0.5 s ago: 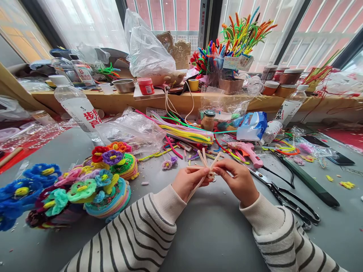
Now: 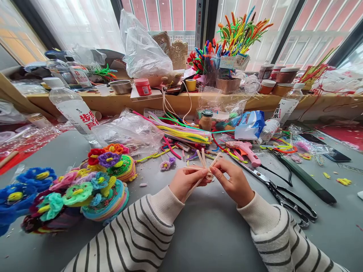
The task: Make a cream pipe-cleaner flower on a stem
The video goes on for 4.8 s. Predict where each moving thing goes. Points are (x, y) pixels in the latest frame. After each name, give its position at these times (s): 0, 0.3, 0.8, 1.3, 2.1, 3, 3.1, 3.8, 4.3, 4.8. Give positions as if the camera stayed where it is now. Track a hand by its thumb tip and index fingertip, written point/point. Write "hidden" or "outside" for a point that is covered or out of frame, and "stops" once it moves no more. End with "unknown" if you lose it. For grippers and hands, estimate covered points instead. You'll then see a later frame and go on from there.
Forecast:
right hand: (212, 170)/(213, 176) (218, 165)/(216, 173) (220, 175)/(210, 173) (213, 172)/(212, 175) (217, 171)/(214, 167) (214, 174)/(210, 173) (213, 174)/(210, 173) (213, 172)/(211, 175) (213, 168)/(211, 172) (214, 167)/(211, 172)

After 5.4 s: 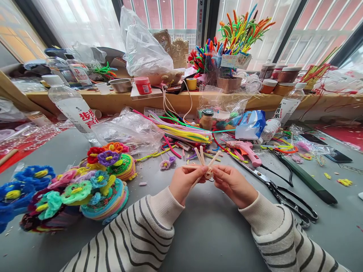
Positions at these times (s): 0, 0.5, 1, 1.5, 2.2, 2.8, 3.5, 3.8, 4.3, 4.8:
cream pipe-cleaner flower: (206, 169) (206, 169) (222, 156) (203, 165) (209, 174) (207, 169) (205, 170) (208, 174) stops
left hand: (208, 168)/(209, 172) (209, 167)/(209, 172) (192, 153)/(204, 159) (204, 165)/(206, 166) (214, 175)/(212, 176) (210, 171)/(202, 167) (208, 169)/(201, 164) (212, 174)/(204, 167) (213, 174)/(206, 169) (211, 173)/(206, 171)
right hand: (214, 168)/(209, 175) (215, 166)/(211, 170) (231, 155)/(231, 154) (215, 166)/(211, 168) (218, 166)/(220, 170) (218, 164)/(215, 165) (217, 165)/(216, 168) (217, 164)/(216, 168) (214, 168)/(211, 171) (216, 166)/(213, 166)

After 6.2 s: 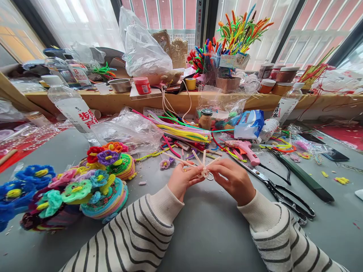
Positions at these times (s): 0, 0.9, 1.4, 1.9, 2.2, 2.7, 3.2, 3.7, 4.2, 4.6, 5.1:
cream pipe-cleaner flower: (204, 170) (207, 170) (207, 172) (211, 177) (207, 172) stops
left hand: (203, 167)/(193, 164) (207, 170)/(194, 165) (208, 172)/(195, 164) (213, 178)/(199, 167) (207, 171)/(197, 166) (208, 172)/(193, 165) (206, 171)/(194, 165) (206, 170)/(193, 163) (206, 170)/(195, 159) (205, 172)/(196, 156) (205, 171)/(198, 159)
right hand: (214, 173)/(207, 171) (212, 169)/(211, 170) (214, 167)/(213, 171) (214, 165)/(211, 170) (218, 169)/(213, 163) (216, 173)/(209, 172) (208, 172)/(209, 174) (212, 173)/(209, 172) (212, 173)/(208, 171) (208, 173)/(210, 177) (208, 170)/(207, 175)

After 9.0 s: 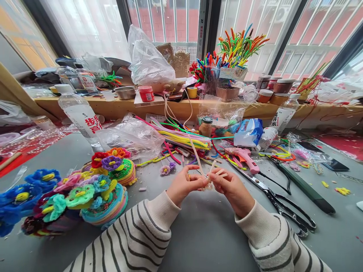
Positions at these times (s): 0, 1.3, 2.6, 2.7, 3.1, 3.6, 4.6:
left hand: (209, 180)/(198, 169) (208, 179)/(195, 169) (206, 178)/(195, 170) (206, 178)/(195, 170) (205, 177)/(195, 170) (201, 173)/(193, 169) (203, 176)/(194, 169)

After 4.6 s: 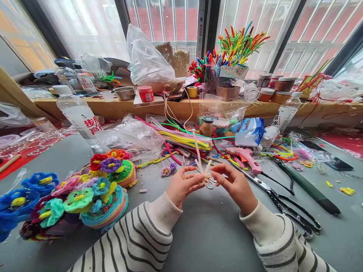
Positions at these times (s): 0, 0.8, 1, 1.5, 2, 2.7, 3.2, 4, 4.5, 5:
right hand: (214, 176)/(211, 173) (218, 178)/(212, 174) (217, 181)/(209, 180) (214, 181)/(210, 181) (207, 180)/(208, 183) (213, 180)/(212, 179) (217, 181)/(209, 180) (211, 181)/(209, 180) (213, 182)/(211, 184) (211, 180)/(211, 183)

